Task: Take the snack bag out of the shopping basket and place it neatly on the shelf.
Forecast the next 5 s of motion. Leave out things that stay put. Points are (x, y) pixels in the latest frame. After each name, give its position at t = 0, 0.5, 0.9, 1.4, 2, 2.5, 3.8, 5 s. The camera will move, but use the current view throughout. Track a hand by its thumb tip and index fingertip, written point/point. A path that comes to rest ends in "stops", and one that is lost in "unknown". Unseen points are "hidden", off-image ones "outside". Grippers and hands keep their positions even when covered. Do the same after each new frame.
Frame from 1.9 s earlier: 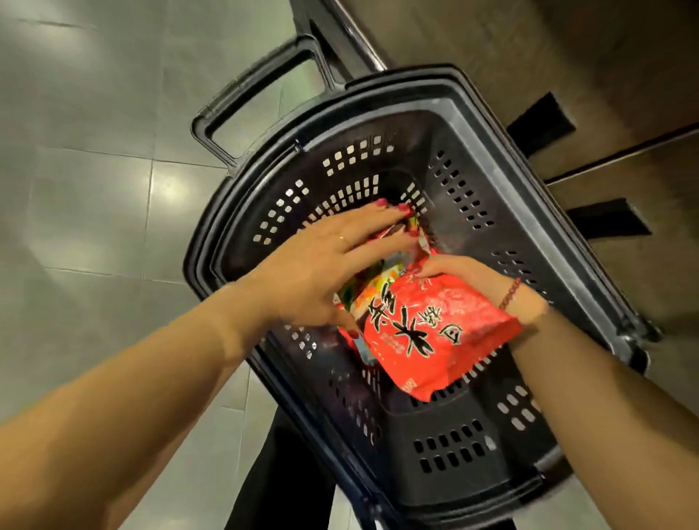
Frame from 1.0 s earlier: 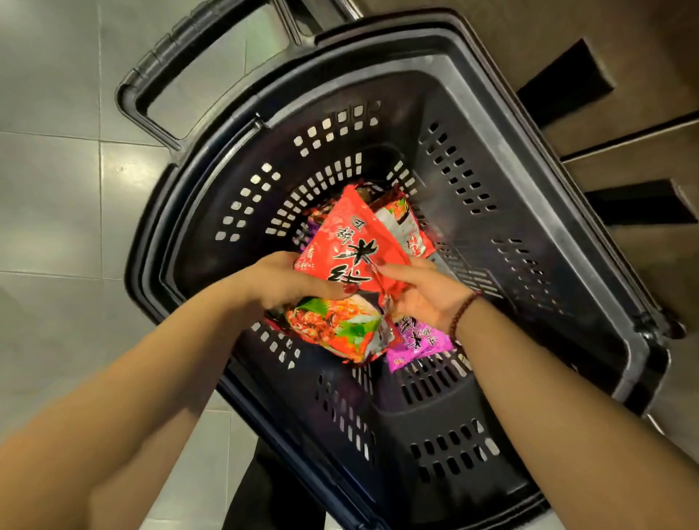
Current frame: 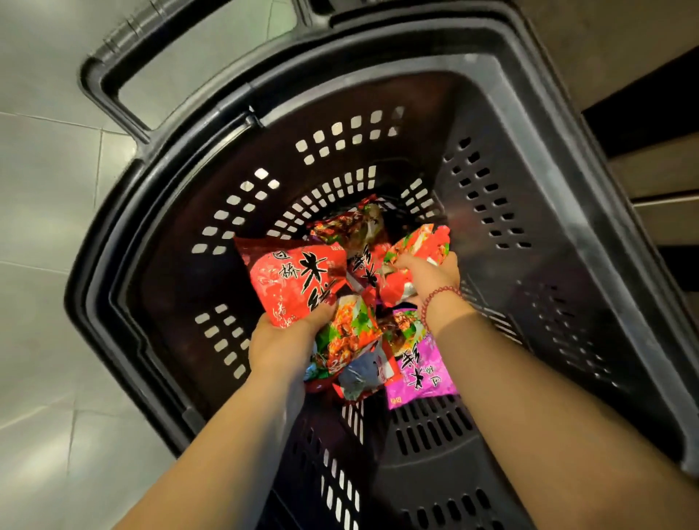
red rice noodle bag: (413, 262) outside hidden hidden hidden hidden hidden hidden
left hand: (338, 301)/(313, 300) outside/(349, 430) unknown
right hand: (396, 259)/(436, 252) outside unknown

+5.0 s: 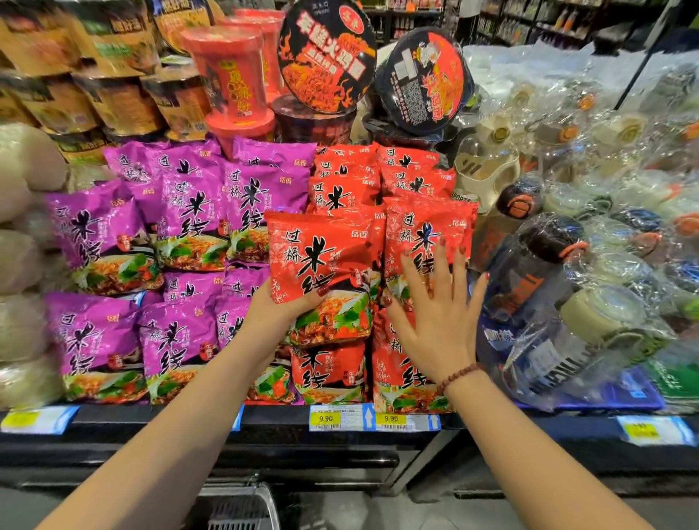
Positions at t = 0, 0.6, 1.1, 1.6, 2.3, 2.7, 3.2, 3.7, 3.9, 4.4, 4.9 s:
red rice noodle bag: (322, 275) (324, 265) (374, 154) (353, 108) stops
left hand: (327, 293)/(309, 274) (329, 285)/(312, 271) (335, 200)/(322, 182) (341, 256)/(331, 218) (328, 257)/(322, 217) (214, 303)/(198, 264) outside outside outside outside outside
right hand: (394, 297)/(406, 256) (373, 293)/(388, 258) (379, 181)/(386, 177) (356, 110)/(380, 113) (374, 122)/(393, 130) (248, 225)/(256, 188) outside/(44, 461) outside outside outside outside

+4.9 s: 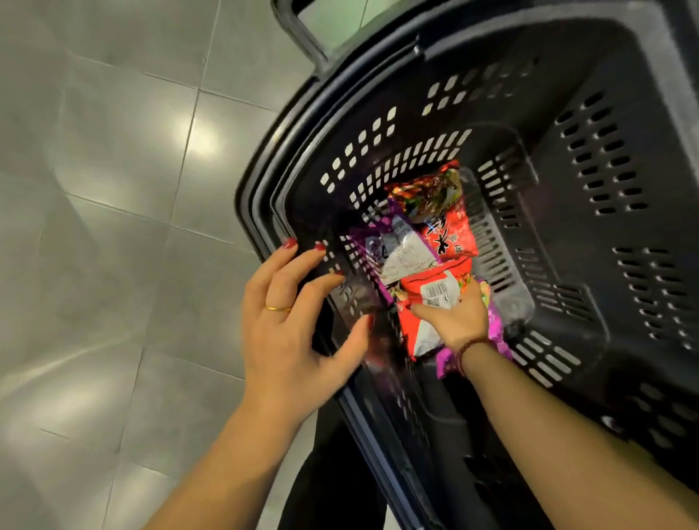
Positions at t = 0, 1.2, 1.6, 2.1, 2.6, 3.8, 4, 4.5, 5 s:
red rice noodle bag: (435, 301) (427, 211) (320, 215) (310, 236) (315, 224) hidden hidden hidden hidden
left hand: (358, 308)/(329, 278) (509, 280)/(435, 218) (361, 232)/(323, 203) (343, 249)/(308, 243) (366, 238)/(325, 225) unknown
right hand: (411, 310)/(445, 285) (509, 275)/(473, 254) (479, 222)/(479, 216) (434, 212)/(470, 200) (433, 224)/(453, 217) unknown

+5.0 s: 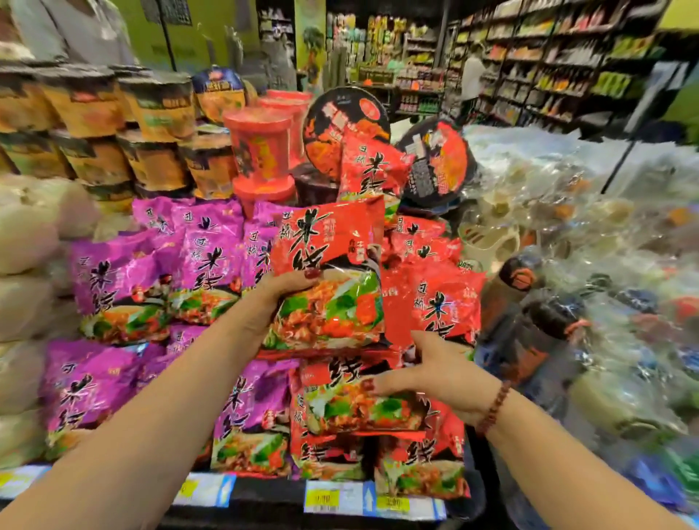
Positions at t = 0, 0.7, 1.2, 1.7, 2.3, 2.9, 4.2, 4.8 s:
red rice noodle bag: (325, 275) (342, 212) (356, 210) (353, 212) (371, 213) (366, 216) hidden hidden
red rice noodle bag: (360, 391) (453, 192) (437, 200) (435, 197) (441, 199) (441, 199) hidden hidden
left hand: (325, 306)/(328, 299) (344, 223)/(335, 217) (357, 219)/(347, 205) (349, 220)/(335, 200) (373, 234)/(370, 171) (341, 246)/(344, 206) outside outside
right hand: (360, 383)/(370, 352) (456, 203)/(461, 200) (437, 208)/(476, 170) (421, 209)/(455, 171) (372, 232)/(390, 175) (361, 240)/(369, 189) outside outside

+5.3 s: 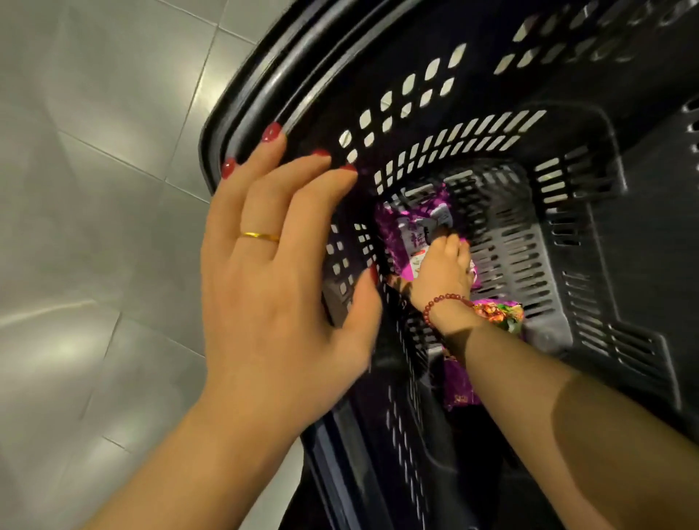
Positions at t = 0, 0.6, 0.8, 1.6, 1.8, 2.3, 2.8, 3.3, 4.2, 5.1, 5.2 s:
purple rice noodle bag: (421, 235) (513, 249) (656, 266) (543, 251) (514, 227) (480, 214) (478, 220) hidden hidden hidden hidden
purple rice noodle bag: (481, 344) (481, 344) (481, 344) (481, 344) (481, 344) (485, 353) (483, 370) outside hidden hidden hidden
left hand: (360, 260)/(335, 178) (364, 274)/(339, 198) (398, 264)/(381, 174) (537, 271)/(523, 253) (522, 241)/(490, 217) (495, 227)/(462, 214) (500, 233)/(468, 215) unknown
right hand: (398, 282)/(443, 235) (498, 283)/(488, 246) outside/(625, 290) (541, 290)/(541, 277) (546, 291)/(544, 277) (482, 333)/(529, 317) (474, 335)/(513, 328) outside unknown

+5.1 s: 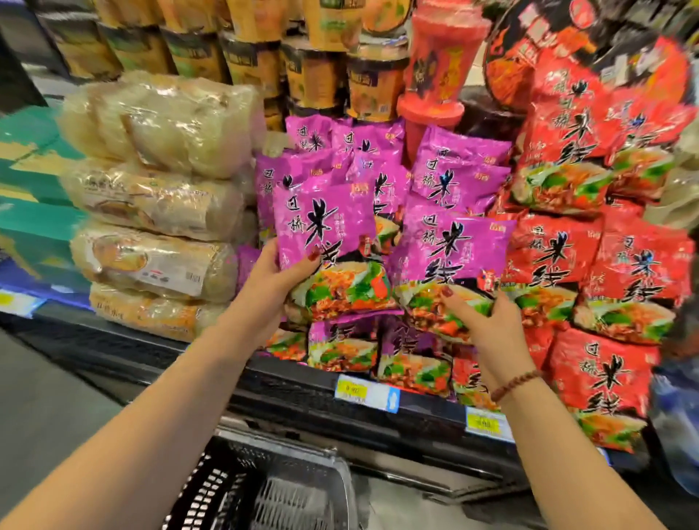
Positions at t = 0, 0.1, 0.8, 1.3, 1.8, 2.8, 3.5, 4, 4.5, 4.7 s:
purple rice noodle bag: (331, 246) (348, 222) (367, 225) stops
purple rice noodle bag: (450, 271) (462, 246) (450, 225) (449, 228) (447, 236) stops
left hand: (325, 262)/(312, 241) (343, 222)/(318, 209) (388, 259)/(384, 210) (378, 263)/(381, 213) (302, 321)/(295, 274) (329, 193)/(329, 165) (320, 157)/(318, 154) (342, 153)/(338, 142) (409, 192)/(402, 173) (408, 189)/(399, 171)
right hand: (438, 289)/(457, 284) (454, 262)/(474, 265) (428, 256)/(442, 219) (426, 259)/(438, 224) (329, 372)/(338, 315) (343, 216)/(363, 184) unknown

